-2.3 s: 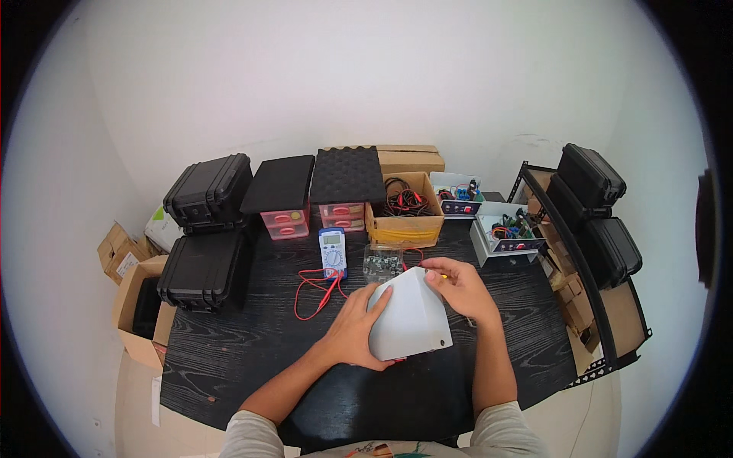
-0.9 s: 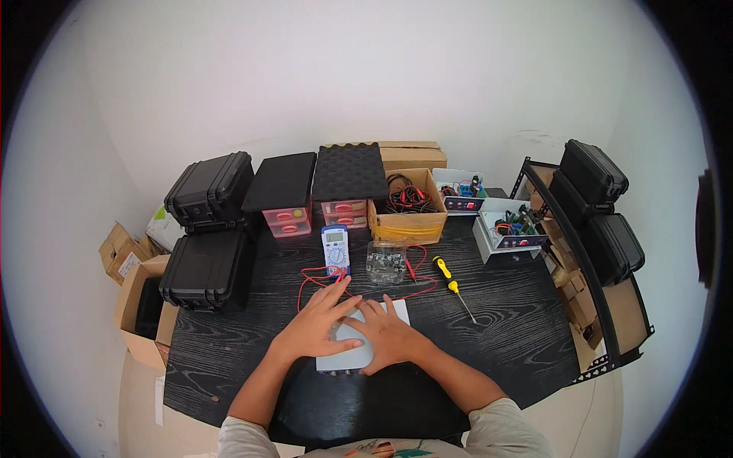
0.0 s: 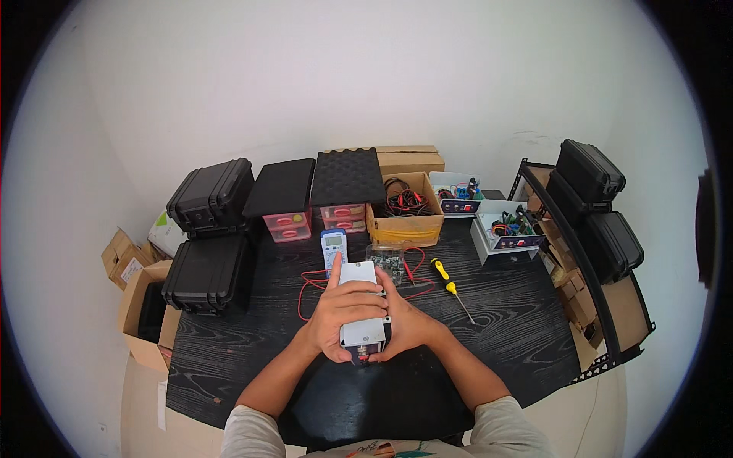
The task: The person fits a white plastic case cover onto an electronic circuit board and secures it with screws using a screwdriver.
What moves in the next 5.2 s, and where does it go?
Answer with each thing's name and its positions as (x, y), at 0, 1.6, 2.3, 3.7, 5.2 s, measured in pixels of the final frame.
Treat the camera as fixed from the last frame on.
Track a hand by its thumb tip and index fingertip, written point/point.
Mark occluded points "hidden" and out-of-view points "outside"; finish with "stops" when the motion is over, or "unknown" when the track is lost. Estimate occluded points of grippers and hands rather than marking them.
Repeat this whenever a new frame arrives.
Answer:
left hand: (351, 362)/(383, 313) (370, 359)/(390, 317) (374, 355)/(389, 322) stops
right hand: (372, 359)/(379, 265) (386, 260)/(383, 256) (383, 260)/(382, 256) (373, 342)/(376, 333) (377, 344)/(378, 336)

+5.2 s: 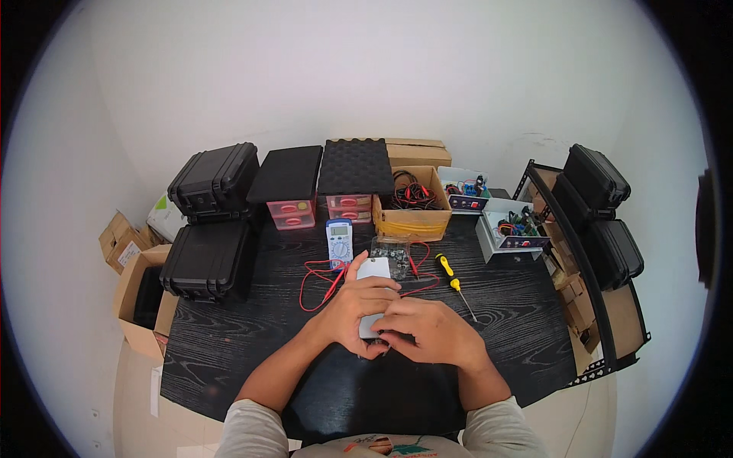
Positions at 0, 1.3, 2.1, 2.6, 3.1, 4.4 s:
left hand: (382, 347)/(397, 312) (376, 339)/(396, 316) (376, 327)/(396, 302) (348, 229)/(391, 251) (341, 223)/(384, 232) (342, 225)/(385, 228)
right hand: (384, 339)/(386, 330) (397, 245)/(401, 244) (396, 253)/(397, 250) (388, 246)/(388, 243) (376, 262)/(371, 255) (396, 253)/(397, 252)

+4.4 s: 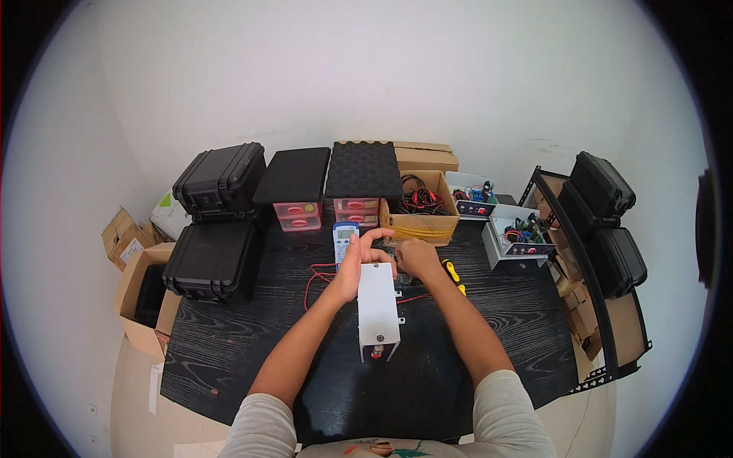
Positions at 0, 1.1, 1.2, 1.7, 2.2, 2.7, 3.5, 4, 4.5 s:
yellow and black screwdriver: (460, 287) (460, 287) (460, 287) (460, 287) (460, 287) (458, 267) (452, 235) (398, 211) (396, 209)
left hand: (349, 229)/(392, 233) (344, 230)/(383, 225) (342, 229)/(380, 220) (345, 229)/(384, 221) (345, 230)/(387, 224) (357, 234)/(388, 230) (370, 257)/(375, 261) (377, 259)/(381, 262) (375, 258)/(382, 262)
right hand: (401, 257)/(402, 256) (382, 255)/(381, 247) (378, 264)/(375, 257) (379, 266)/(377, 260) (378, 267)/(374, 260) (379, 261)/(391, 255) (456, 230)/(455, 212) (407, 201)/(409, 170) (386, 211)/(388, 190)

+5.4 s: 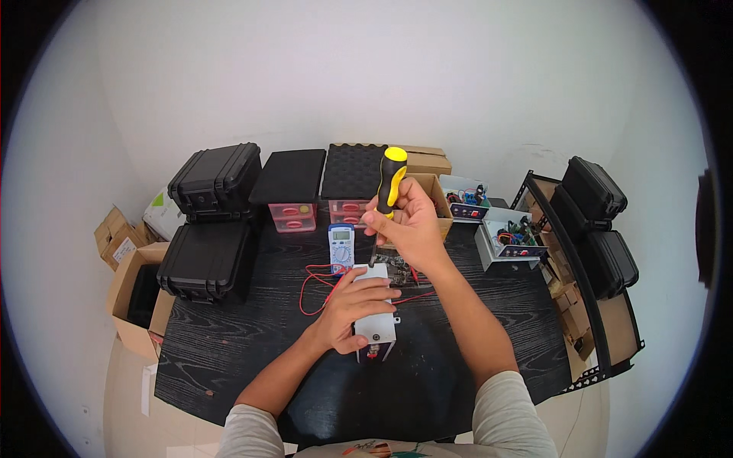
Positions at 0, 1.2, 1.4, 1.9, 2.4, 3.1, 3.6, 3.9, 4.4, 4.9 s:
yellow and black screwdriver: (384, 214) (382, 213) (389, 209) (384, 215) (380, 216) (423, 278) (414, 293) (398, 300) (408, 295) (409, 294)
right hand: (372, 210)/(378, 197) (380, 205)/(378, 191) (379, 208)/(379, 194) (379, 211)/(385, 196) (380, 210)/(380, 195) (437, 269)/(423, 245) (418, 296)/(413, 265) (396, 320)/(394, 277) (402, 304)/(405, 257) (404, 309)/(407, 266)

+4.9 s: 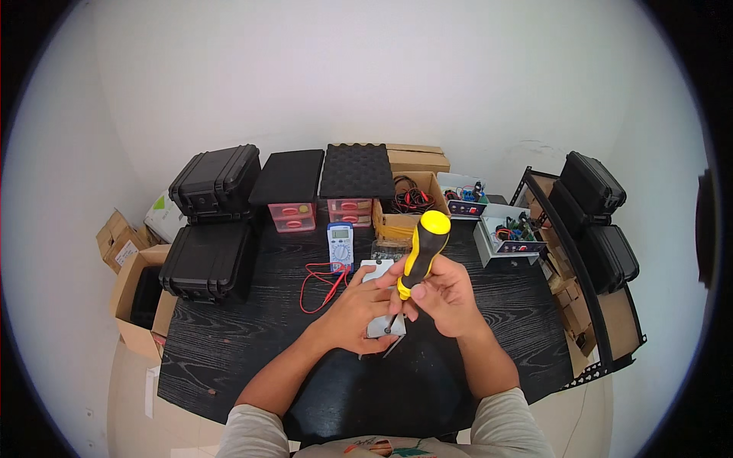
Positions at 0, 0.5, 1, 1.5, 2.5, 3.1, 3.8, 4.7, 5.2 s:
white electronics case with cover: (383, 306) (381, 306) (381, 306) (379, 306) (380, 306) (380, 306) (374, 306) (367, 307) (345, 316)
yellow and black screwdriver: (405, 289) (403, 289) (406, 292) (408, 291) (412, 289) (413, 291) (446, 248) (437, 273) (436, 273)
left hand: (389, 338)/(406, 311) (388, 338)/(403, 310) (388, 339)/(402, 310) (388, 339)/(397, 315) (388, 339)/(402, 309) (388, 339)/(403, 311) (383, 339)/(400, 314) (374, 338)/(390, 314) (331, 325)/(348, 301)
right hand: (401, 304)/(404, 262) (404, 288)/(404, 249) (402, 305)/(401, 253) (397, 299)/(408, 261) (398, 295)/(398, 254) (404, 306)/(405, 264) (445, 238)/(435, 232) (430, 265)/(440, 260) (378, 330)/(375, 324)

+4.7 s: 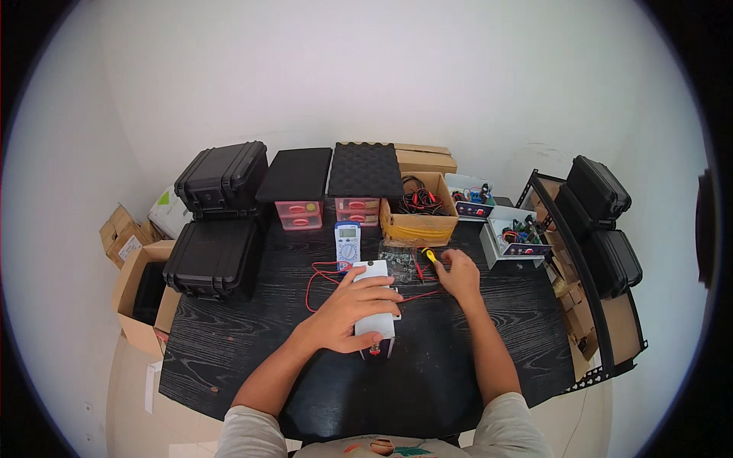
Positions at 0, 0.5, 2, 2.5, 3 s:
white electronics case with cover: (373, 307) (351, 315) (402, 342) (486, 343) (515, 333)
left hand: (380, 338)/(396, 314) (337, 325)/(355, 301) (374, 373)/(368, 320) (462, 381)/(468, 327) (488, 368)/(498, 318)
right hand: (436, 265)/(446, 261) (383, 330)/(380, 324) (438, 358)/(443, 338) (517, 346)/(517, 336) (546, 332)/(548, 325)

